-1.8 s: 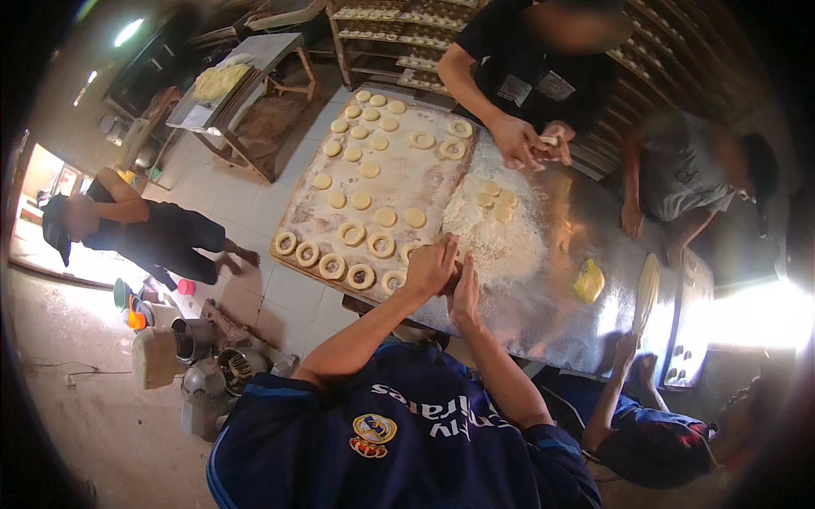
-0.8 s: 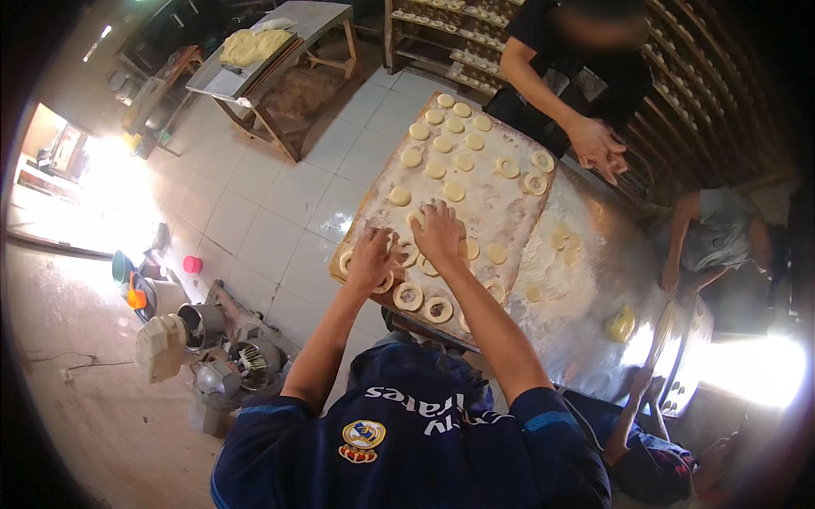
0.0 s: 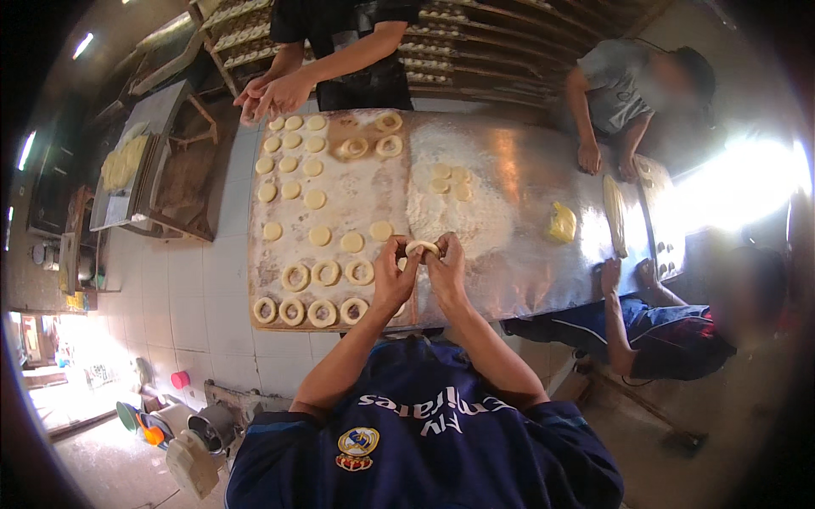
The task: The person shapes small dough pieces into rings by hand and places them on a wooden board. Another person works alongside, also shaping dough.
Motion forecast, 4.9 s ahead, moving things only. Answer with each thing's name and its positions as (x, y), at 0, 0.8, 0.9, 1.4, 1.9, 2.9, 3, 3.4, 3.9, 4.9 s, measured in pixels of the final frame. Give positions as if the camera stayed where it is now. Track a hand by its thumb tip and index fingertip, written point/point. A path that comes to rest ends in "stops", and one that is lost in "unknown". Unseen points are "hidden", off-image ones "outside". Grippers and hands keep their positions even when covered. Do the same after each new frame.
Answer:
small dough piece shaped into a ring: (422, 248) (412, 259) (398, 263) (277, 271) (265, 277) stops
small dough piece shaped into a ring: (381, 230) (381, 230) (381, 230) (381, 230) (379, 232) (462, 245) (466, 244) (506, 240) (475, 254) (386, 235)
small dough piece shaped into a ring: (352, 242) (352, 242) (352, 242) (352, 242) (352, 242) (352, 242) (352, 242) (352, 242) (382, 250) (441, 265)
left hand: (419, 246)/(413, 242) (397, 239)/(399, 248) (384, 240)/(383, 250) (280, 272)/(276, 263) (265, 274)/(257, 266) (462, 246)/(460, 244) (469, 247)/(462, 240) (499, 227)/(508, 230) (470, 234)/(463, 239) (388, 231)/(384, 221)
right hand: (426, 246)/(435, 245) (425, 236)/(413, 248) (410, 238)/(397, 250) (289, 267)/(291, 257) (372, 243)/(375, 236) (464, 250)/(471, 247) (469, 248)/(477, 247) (515, 230)/(508, 240) (487, 234)/(474, 257) (445, 269)/(452, 259)

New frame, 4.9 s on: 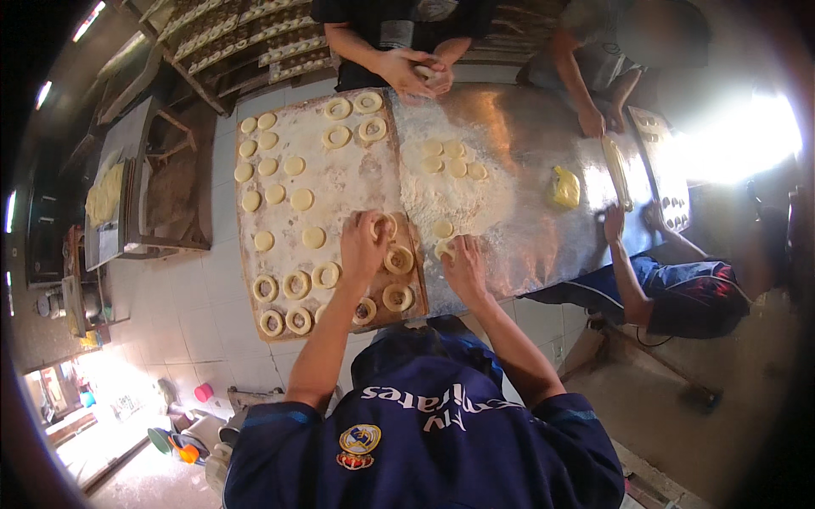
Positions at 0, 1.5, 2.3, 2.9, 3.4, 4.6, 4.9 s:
small dough piece shaped into a ring: (444, 249) (459, 235) (349, 239) stops
small dough piece shaped into a ring: (443, 229) (443, 229) (443, 229) (443, 229) (443, 229) (449, 227) (386, 242)
small dough piece shaped into a ring: (313, 237) (313, 237) (313, 237) (316, 234) (475, 237) (448, 230) (439, 228)
small dough piece shaped into a ring: (264, 241) (264, 241) (264, 241) (256, 241) (432, 245) hidden hidden
left hand: (383, 222)/(377, 212) (448, 217)/(446, 227) (342, 238)/(337, 225) (267, 237)/(257, 236) (439, 252)/(430, 235) (418, 219)/(430, 225) (384, 241)/(382, 232)
right hand: (449, 251)/(454, 240) (474, 218)/(462, 243) (401, 218)/(404, 210) (310, 247)/(311, 236) (473, 244)/(478, 233) (466, 204)/(447, 218) (391, 226)/(385, 232)

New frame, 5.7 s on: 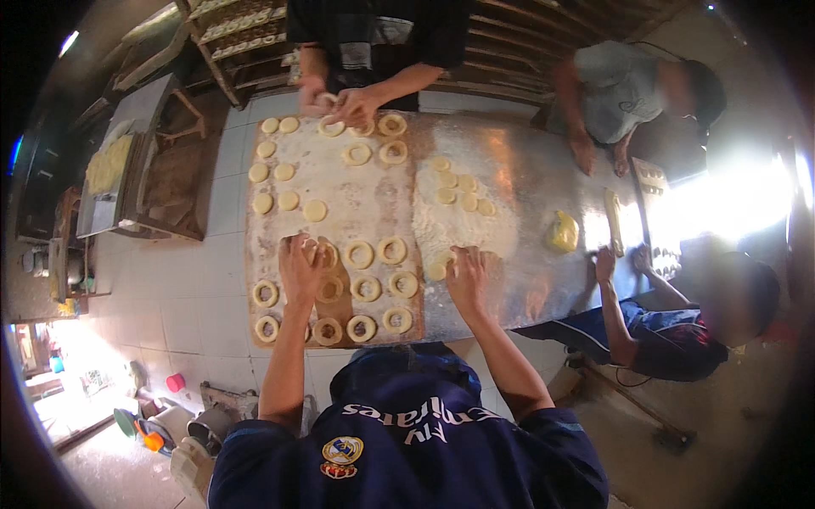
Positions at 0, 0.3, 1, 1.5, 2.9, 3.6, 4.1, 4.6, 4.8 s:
small dough piece shaped into a ring: (446, 262) (449, 268) (498, 258) (466, 260) (288, 259) stops
small dough piece shaped into a ring: (436, 271) (436, 271) hidden hidden (431, 280) (472, 258) (440, 250) (307, 258) (264, 252)
left hand: (319, 249)/(313, 240) (413, 261)/(408, 250) (494, 243)/(497, 242) (448, 242)/(447, 251) (335, 254)/(334, 243) (466, 250)/(462, 243) (419, 229)/(421, 236) (310, 263)/(303, 249) (264, 257)/(260, 247)
right hand: (453, 263)/(457, 253) (448, 274)/(457, 266) (501, 240)/(497, 249) (481, 238)/(457, 249) (436, 287)/(437, 274) (473, 246)/(477, 250) (454, 226)/(437, 246) (314, 255)/(318, 252) (275, 246)/(278, 231)

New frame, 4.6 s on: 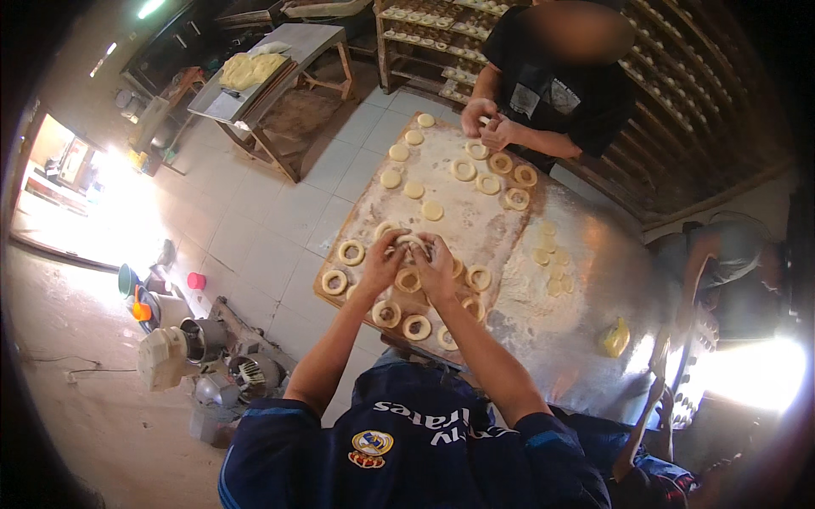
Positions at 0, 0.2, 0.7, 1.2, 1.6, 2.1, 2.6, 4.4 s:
small dough piece shaped into a ring: (410, 242) (373, 217) (370, 210) (364, 222) stops
small dough piece shaped into a ring: (432, 210) (432, 210) (433, 212) (529, 309) (522, 307) (557, 307) (532, 311) (496, 247)
small dough piece shaped into a ring: (414, 190) (414, 190) (414, 190) (468, 249) hidden hidden hidden (514, 298)
left hand: (407, 247)/(407, 233) (368, 221)/(368, 211) (386, 201)/(382, 192) (468, 255)/(463, 245) (526, 310)/(524, 310) (557, 294)/(564, 294) (536, 289)/(527, 290) (511, 299)/(506, 292)
right hand: (414, 243)/(418, 243) (385, 217)/(393, 207) (433, 216)/(445, 206) (522, 310)/(533, 307) (522, 314)/(530, 317) (575, 296)/(557, 302) (548, 296)/(528, 306) (512, 303)/(520, 302)

